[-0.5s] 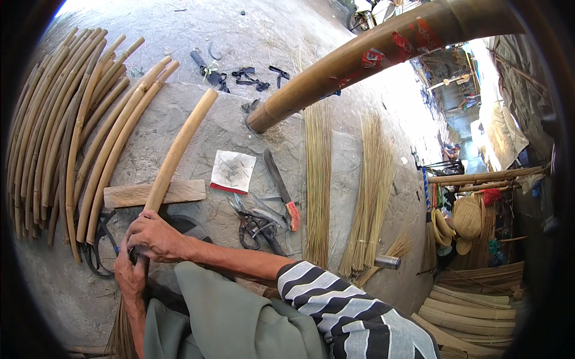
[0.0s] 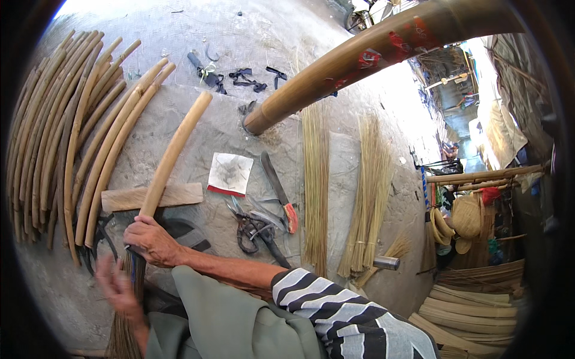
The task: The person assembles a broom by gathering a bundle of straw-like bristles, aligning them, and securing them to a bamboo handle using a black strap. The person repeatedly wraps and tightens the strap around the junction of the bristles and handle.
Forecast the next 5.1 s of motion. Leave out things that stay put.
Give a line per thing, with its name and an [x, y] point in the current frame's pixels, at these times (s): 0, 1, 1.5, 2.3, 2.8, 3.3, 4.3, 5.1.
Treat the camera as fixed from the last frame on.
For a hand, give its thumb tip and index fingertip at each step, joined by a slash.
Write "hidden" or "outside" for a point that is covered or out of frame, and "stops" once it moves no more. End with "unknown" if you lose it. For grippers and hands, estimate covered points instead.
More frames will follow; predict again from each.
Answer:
straw broom with bamboo handle: [141, 232] [135, 238] [137, 241] [138, 245] [138, 243] [139, 242] [129, 236] [129, 232]
black rubber strap: [136, 253] [136, 247] [145, 255] [141, 227] [135, 243] [147, 241] [127, 241] [123, 241]
left hand: [125, 272]/[110, 255] [146, 250]/[128, 248] [141, 253]/[129, 250] [142, 254]/[124, 245] [147, 257]/[135, 244] [138, 255]/[140, 242] [137, 254]/[117, 237] [133, 245]/[120, 244]
right hand: [136, 249]/[128, 243] [152, 258]/[141, 256] [159, 250]/[159, 254] [123, 226]/[128, 222] [144, 211]/[139, 211] [151, 234]/[145, 239] [142, 250]/[144, 250] [134, 254]/[136, 252]

